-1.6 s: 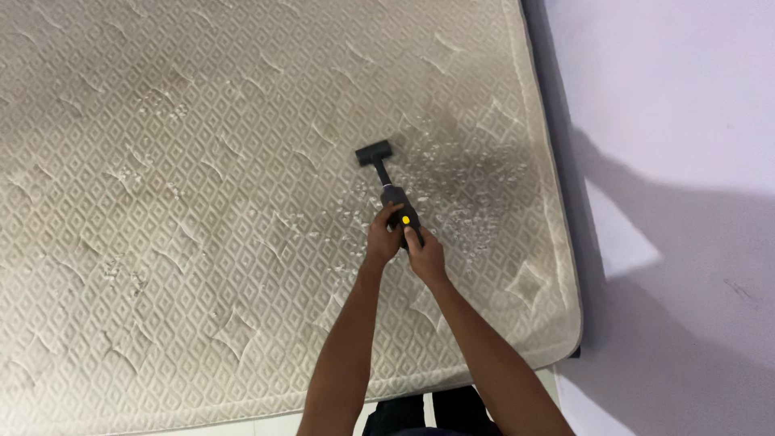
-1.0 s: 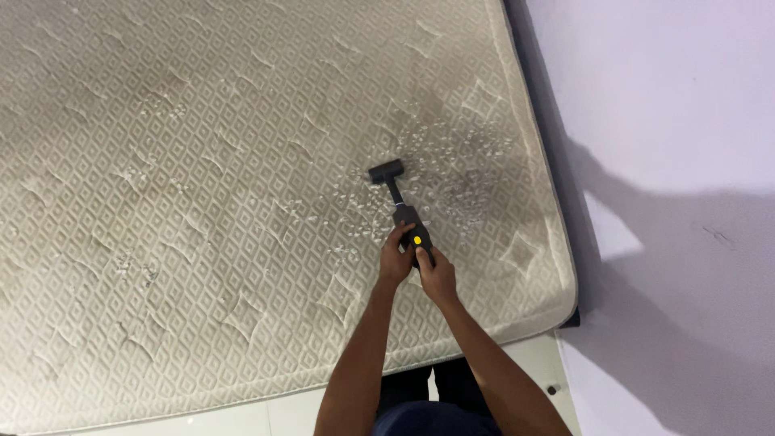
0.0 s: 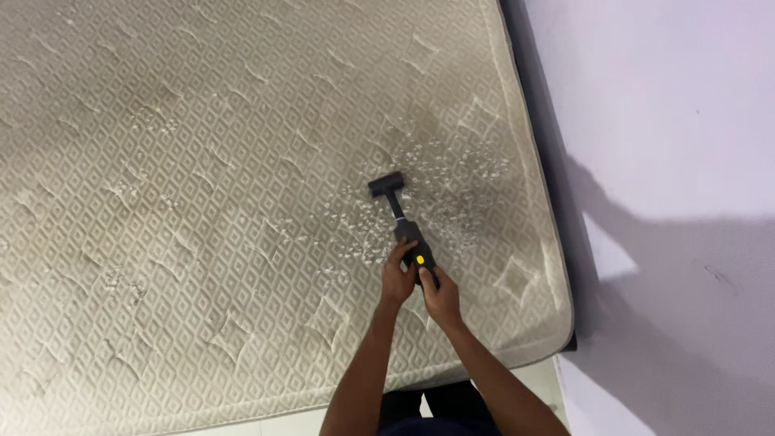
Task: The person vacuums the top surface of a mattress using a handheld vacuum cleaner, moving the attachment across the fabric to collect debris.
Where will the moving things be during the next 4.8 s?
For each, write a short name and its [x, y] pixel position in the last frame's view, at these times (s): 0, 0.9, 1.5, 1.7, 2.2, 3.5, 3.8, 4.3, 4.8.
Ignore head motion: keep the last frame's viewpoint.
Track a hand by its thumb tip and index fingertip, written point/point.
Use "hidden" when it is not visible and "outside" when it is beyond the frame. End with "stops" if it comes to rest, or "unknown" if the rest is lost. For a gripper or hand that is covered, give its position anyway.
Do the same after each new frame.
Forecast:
black handheld vacuum cleaner: [408, 234] [391, 161] [405, 200] [416, 217] [432, 252] [409, 162] [411, 173] [429, 216] [445, 251]
left hand: [412, 263]/[413, 242] [395, 190]/[397, 169] [410, 229]/[411, 207] [421, 245]/[421, 224] [439, 283]/[438, 261] [410, 190]/[414, 169] [413, 202]/[415, 181] [429, 244]/[433, 223] [449, 284]/[452, 262]
right hand: [422, 269]/[424, 275] [403, 187]/[409, 198] [418, 230]/[423, 235] [430, 250]/[433, 256] [448, 291]/[446, 294] [420, 190]/[423, 198] [421, 201]/[426, 205] [439, 249]/[442, 258] [462, 292]/[459, 301]

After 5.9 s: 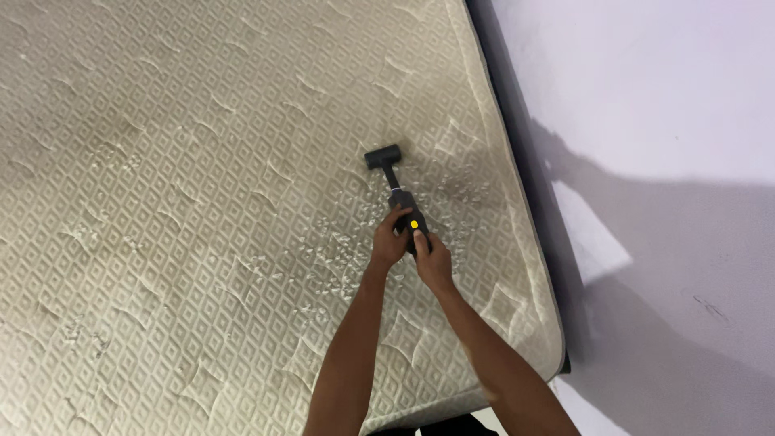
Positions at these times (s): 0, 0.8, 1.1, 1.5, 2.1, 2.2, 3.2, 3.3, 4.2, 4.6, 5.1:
black handheld vacuum cleaner: [403, 202] [425, 260] [434, 282] [428, 278] [406, 218] [404, 213] [415, 288] [417, 302] [420, 378] [396, 326] [364, 279]
left hand: [407, 229]/[408, 209] [430, 289]/[430, 267] [438, 314]/[440, 290] [434, 310]/[435, 287] [409, 247]/[411, 226] [408, 242]/[408, 221] [417, 319]/[419, 296] [420, 331]/[422, 309] [428, 411]/[427, 388] [405, 360]/[404, 337] [372, 311]/[372, 288]
right hand: [417, 232]/[418, 243] [443, 298]/[441, 299] [452, 323]/[449, 330] [446, 321]/[444, 327] [419, 251]/[423, 254] [418, 247]/[420, 251] [431, 331]/[430, 330] [432, 346]/[430, 347] [437, 432]/[436, 427] [414, 375]/[413, 378] [380, 321]/[380, 326]

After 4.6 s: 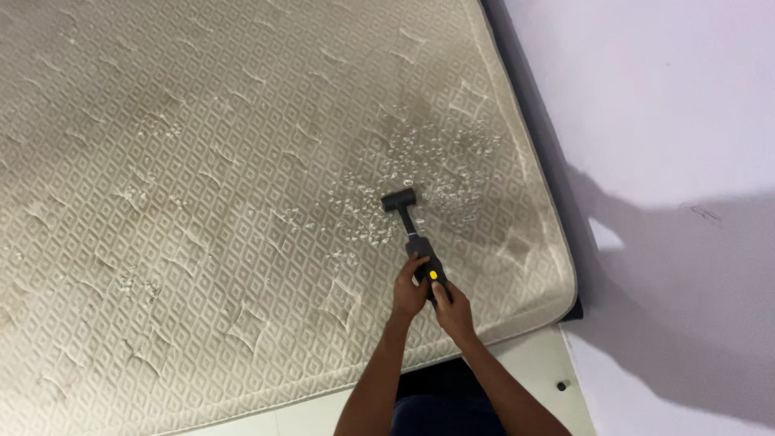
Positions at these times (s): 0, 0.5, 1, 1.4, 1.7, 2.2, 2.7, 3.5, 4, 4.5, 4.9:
black handheld vacuum cleaner: [419, 247] [391, 207] [382, 185] [385, 215] [391, 245] [406, 281] [398, 274] [365, 210] [359, 193] [368, 229] [384, 261]
left hand: [426, 278]/[426, 258] [398, 237]/[398, 216] [386, 213]/[387, 191] [390, 244]/[390, 223] [397, 273]/[396, 252] [409, 310]/[410, 288] [403, 301]/[404, 281] [371, 241]/[370, 220] [364, 221]/[364, 200] [375, 256]/[373, 236] [392, 289]/[391, 270]
right hand: [436, 283]/[433, 292] [406, 237]/[405, 247] [391, 211]/[390, 225] [395, 245]/[395, 256] [402, 277]/[402, 286] [419, 318]/[417, 323] [411, 309]/[411, 311] [374, 241]/[378, 247] [365, 219]/[369, 227] [377, 258]/[378, 266] [396, 294]/[398, 299]

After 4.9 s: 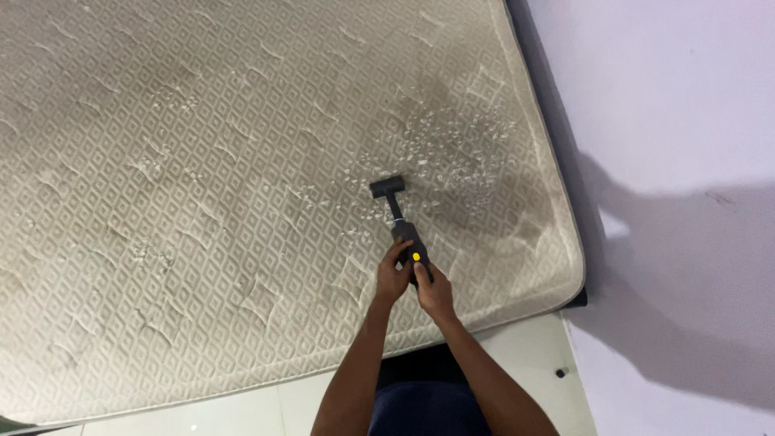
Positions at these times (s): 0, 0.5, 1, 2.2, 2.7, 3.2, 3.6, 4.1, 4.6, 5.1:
black handheld vacuum cleaner: [404, 233] [406, 246] [382, 208] [381, 219] [398, 260] [397, 259] [377, 232] [359, 196] [353, 178] [365, 214]
left hand: [411, 260]/[410, 241] [414, 276]/[412, 256] [386, 237]/[386, 216] [383, 248]/[384, 226] [404, 288]/[403, 268] [404, 285]/[402, 267] [381, 259]/[382, 239] [365, 224]/[365, 204] [358, 204]/[359, 186] [370, 242]/[369, 222]
right hand: [417, 263]/[417, 270] [420, 279]/[421, 285] [391, 237]/[393, 250] [389, 249]/[388, 256] [411, 291]/[412, 301] [405, 293]/[407, 301] [384, 262]/[389, 270] [369, 224]/[374, 234] [361, 203]/[367, 213] [375, 243]/[376, 257]

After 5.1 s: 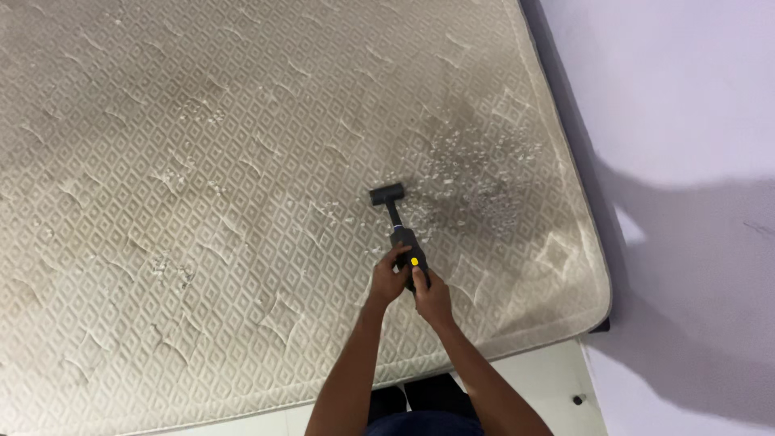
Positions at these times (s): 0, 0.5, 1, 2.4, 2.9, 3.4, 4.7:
black handheld vacuum cleaner: [403, 239] [416, 282] [411, 265] [397, 235] [408, 274] [409, 274] [388, 230]
left hand: [407, 266]/[406, 247] [421, 315]/[421, 292] [413, 294]/[415, 275] [399, 263]/[401, 243] [414, 304]/[412, 283] [416, 304]/[414, 283] [392, 256]/[393, 237]
right hand: [416, 269]/[414, 282] [430, 320]/[430, 323] [423, 300]/[422, 311] [405, 265]/[407, 271] [420, 309]/[421, 312] [424, 309]/[421, 316] [397, 258]/[400, 266]

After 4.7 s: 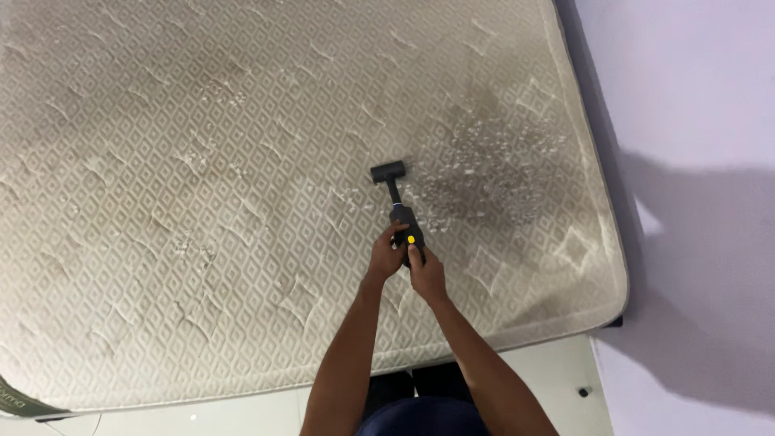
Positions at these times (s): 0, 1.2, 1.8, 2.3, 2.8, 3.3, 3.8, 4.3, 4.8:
black handheld vacuum cleaner: [402, 217] [410, 287] [394, 231] [384, 199] [389, 231] [402, 289] [411, 317] [395, 275] [374, 230]
left hand: [405, 243]/[406, 223] [414, 316]/[413, 297] [398, 259]/[397, 239] [387, 228]/[387, 208] [394, 256]/[393, 237] [406, 316]/[405, 296] [415, 346]/[414, 325] [397, 304]/[398, 283] [377, 258]/[377, 239]
right hand: [411, 245]/[412, 252] [419, 325]/[417, 331] [402, 263]/[406, 267] [390, 229]/[394, 239] [396, 260]/[400, 268] [411, 325]/[410, 329] [421, 360]/[421, 357] [402, 312]/[403, 320] [379, 262]/[385, 272]

